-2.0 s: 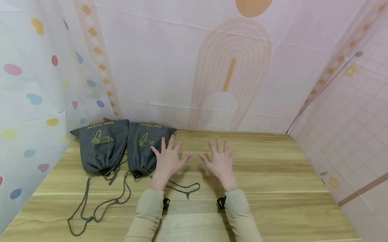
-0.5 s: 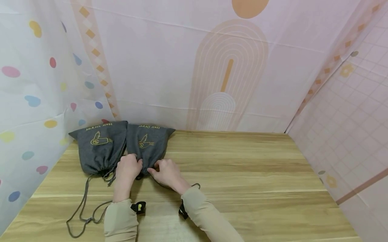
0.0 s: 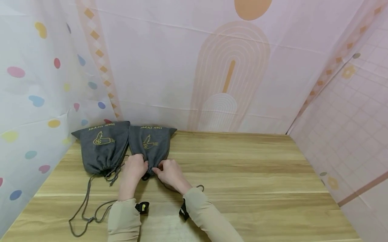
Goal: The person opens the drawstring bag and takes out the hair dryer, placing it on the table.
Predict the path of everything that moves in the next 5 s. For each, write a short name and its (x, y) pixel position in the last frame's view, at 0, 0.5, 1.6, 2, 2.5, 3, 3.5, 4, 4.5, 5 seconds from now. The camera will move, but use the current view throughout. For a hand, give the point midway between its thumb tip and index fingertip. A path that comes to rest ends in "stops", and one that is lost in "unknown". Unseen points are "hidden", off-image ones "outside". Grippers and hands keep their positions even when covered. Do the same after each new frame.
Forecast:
dark gray drawstring bag: (149, 147) (152, 147) (172, 148) (179, 147) (186, 147) (194, 147) stops
left hand: (138, 163) (140, 163) (158, 163) (167, 162) (175, 162) (183, 161) (184, 166) (182, 170) stops
right hand: (147, 168) (151, 171) (170, 172) (178, 171) (185, 171) (192, 171) stops

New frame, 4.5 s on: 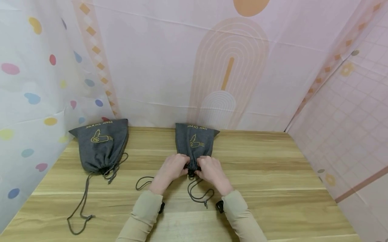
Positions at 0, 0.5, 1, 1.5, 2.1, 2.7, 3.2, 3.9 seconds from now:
left hand: (178, 168) (178, 167) (177, 166) (175, 166) (173, 166) (173, 167) (174, 167) (170, 166)
right hand: (189, 170) (191, 168) (192, 168) (193, 168) (196, 168) (196, 168) (196, 167) (203, 167)

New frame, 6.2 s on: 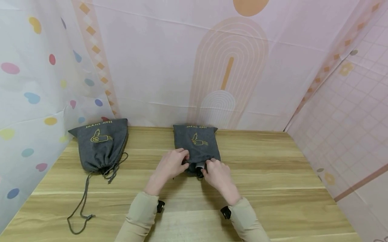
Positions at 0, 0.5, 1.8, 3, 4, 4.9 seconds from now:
dark gray drawstring bag: (196, 148) (197, 148) (197, 149) (197, 154) (195, 155) (194, 157)
white hair dryer with black cord: (200, 167) (203, 166) hidden (215, 164) (216, 164) (219, 166)
left hand: (179, 162) (181, 165) (183, 167) (178, 158) (157, 149) (154, 154)
right hand: (195, 168) (195, 167) (194, 169) (206, 163) (207, 163) (209, 166)

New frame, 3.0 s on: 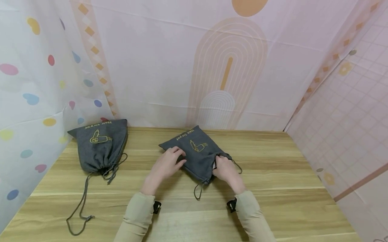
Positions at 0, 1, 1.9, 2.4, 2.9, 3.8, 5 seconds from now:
white hair dryer with black cord: (215, 165) (216, 165) (219, 166) (221, 166) (223, 167) (228, 167) (228, 167)
left hand: (177, 158) (156, 150) (153, 155) (154, 156) (153, 157) (153, 158) (150, 159)
right hand: (206, 163) (207, 164) (209, 166) (210, 167) (212, 169) (217, 170) (217, 168)

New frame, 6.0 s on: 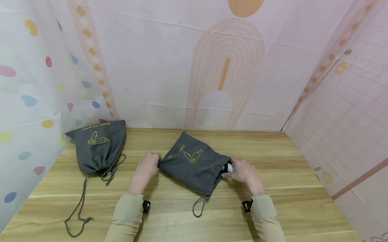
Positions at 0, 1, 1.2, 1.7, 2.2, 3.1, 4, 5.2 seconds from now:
white hair dryer with black cord: (228, 168) (226, 166) (225, 166) (225, 166) (225, 165) (222, 163) stops
left hand: (149, 164) (176, 143) (180, 139) (183, 139) (181, 140) (172, 139) (165, 140) (168, 149)

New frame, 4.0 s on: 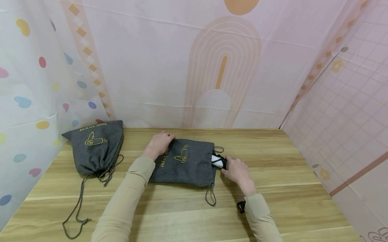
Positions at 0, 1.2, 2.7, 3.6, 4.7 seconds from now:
white hair dryer with black cord: (218, 161) (219, 161) (219, 162) (224, 162) (226, 162)
left hand: (163, 139) (166, 148) (163, 178) (162, 180) (167, 179)

